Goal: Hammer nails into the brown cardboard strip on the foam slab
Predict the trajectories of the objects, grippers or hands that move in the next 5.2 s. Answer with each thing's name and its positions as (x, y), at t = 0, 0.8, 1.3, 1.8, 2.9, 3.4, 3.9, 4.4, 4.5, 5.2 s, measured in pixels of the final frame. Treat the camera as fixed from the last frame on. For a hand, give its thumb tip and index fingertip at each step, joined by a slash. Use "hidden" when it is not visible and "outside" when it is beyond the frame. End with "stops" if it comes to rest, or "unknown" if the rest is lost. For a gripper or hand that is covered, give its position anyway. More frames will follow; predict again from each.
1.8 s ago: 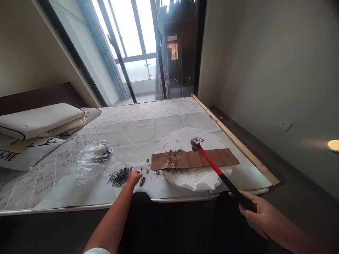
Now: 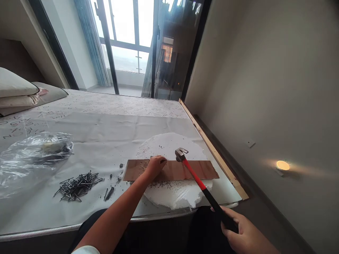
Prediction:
red and black claw hammer: (203, 188) (203, 189) (205, 188) (199, 184) (190, 181) (194, 176) (187, 183) (191, 180) stops
left hand: (164, 161)/(167, 165) (163, 157)/(165, 158) (168, 160)/(170, 162) (168, 162)/(170, 164) (167, 164)/(169, 166) (166, 164)/(169, 167) (164, 162)/(168, 162) (145, 155)/(147, 157) (146, 162)/(148, 164) (157, 169)/(158, 164)
right hand: (214, 224)/(204, 207) (216, 228)/(204, 210) (218, 226)/(205, 208) (212, 218)/(204, 207) (200, 213)/(196, 202) (199, 210)/(196, 200) (195, 213)/(193, 203) (200, 214)/(197, 202) stops

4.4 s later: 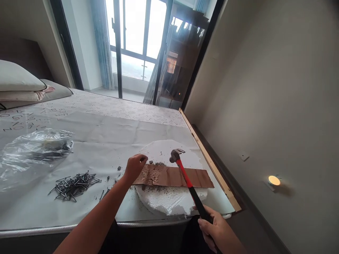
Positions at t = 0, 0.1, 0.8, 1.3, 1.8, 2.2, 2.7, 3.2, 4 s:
red and black claw hammer: (190, 186) (190, 185) (189, 187) (190, 186) (190, 188) (190, 187) (195, 194) (201, 203) (210, 197)
small metal nail: hidden hidden hidden hidden hidden hidden hidden (103, 196) (111, 173)
left hand: (147, 159)/(148, 161) (147, 166)/(149, 168) (156, 174)/(157, 169) (166, 181)/(167, 171) (166, 182)/(165, 169) (166, 183)/(164, 169) (102, 187)/(102, 188) (103, 196)/(101, 199) (113, 176)/(110, 174)

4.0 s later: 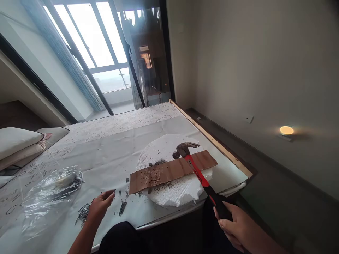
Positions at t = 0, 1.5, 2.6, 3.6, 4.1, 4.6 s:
red and black claw hammer: (203, 181) (188, 175) (188, 171) (190, 188) hidden hidden
small metal nail: (114, 191) (168, 164) (167, 164) hidden hidden hidden
small metal nail: hidden hidden hidden hidden (121, 210) (119, 192)
left hand: (116, 193)/(115, 192) (168, 164)/(170, 167) (167, 166)/(169, 168) (113, 196)/(116, 194) (121, 212)/(120, 215) (121, 193)/(123, 191)
right hand: (218, 222)/(217, 220) (195, 196)/(198, 199) (192, 195)/(194, 196) (198, 212)/(199, 214) unknown

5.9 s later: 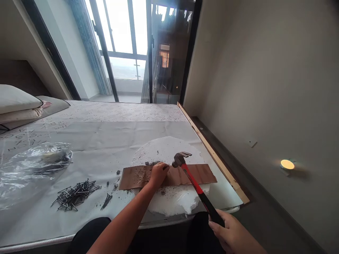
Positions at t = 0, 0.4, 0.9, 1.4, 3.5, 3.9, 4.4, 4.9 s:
red and black claw hammer: (198, 189) (195, 181) (187, 186) (191, 184) (203, 204) (206, 200) hidden hidden
small metal nail: hidden hidden hidden hidden (96, 187) (144, 171) (172, 166) (171, 167)
left hand: (169, 167)/(170, 168) (168, 168)/(170, 170) (167, 169)/(169, 171) (167, 170)/(170, 173) (97, 189)/(96, 192) (144, 173)/(143, 173) (172, 167)/(173, 168) (172, 167)/(173, 168)
right hand: (205, 219)/(202, 220) (199, 212)/(199, 214) (193, 211)/(195, 213) (194, 213)/(194, 213) (212, 243)/outside (215, 237)/(218, 248) unknown

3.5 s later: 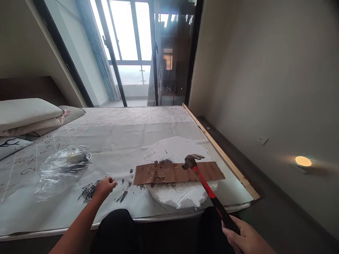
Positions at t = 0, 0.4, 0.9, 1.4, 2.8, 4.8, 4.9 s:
red and black claw hammer: (211, 194) (214, 190) hidden hidden (199, 179) hidden hidden
small metal nail: (115, 181) (156, 166) (181, 163) (180, 163) (179, 165) hidden hidden
left hand: (116, 183)/(115, 185) (156, 168)/(155, 169) (180, 163)/(182, 164) (180, 164)/(182, 164) (179, 166)/(181, 167) (117, 197)/(119, 198) (118, 191)/(119, 192)
right hand: (220, 226)/(224, 238) (222, 220)/(226, 230) unknown

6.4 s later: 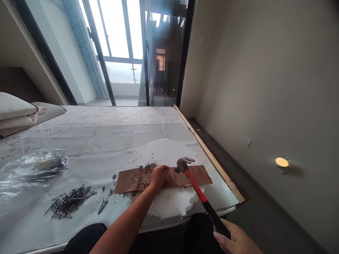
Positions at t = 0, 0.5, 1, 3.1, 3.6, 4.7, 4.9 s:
red and black claw hammer: (202, 198) (194, 190) (188, 185) (192, 210) (196, 210) (205, 197) (207, 195)
small metal nail: hidden hidden hidden (102, 209) (95, 200) (172, 169) (172, 169)
left hand: (169, 169)/(170, 170) (169, 170)/(170, 171) (169, 171)/(170, 172) (100, 212)/(100, 214) (95, 203)/(96, 203) (172, 169)/(174, 171) (172, 170)/(173, 172)
right hand: (212, 228)/(207, 232) (200, 217)/(201, 222) (193, 211)/(194, 215) (199, 246)/(202, 251) (203, 245)/(208, 252) unknown

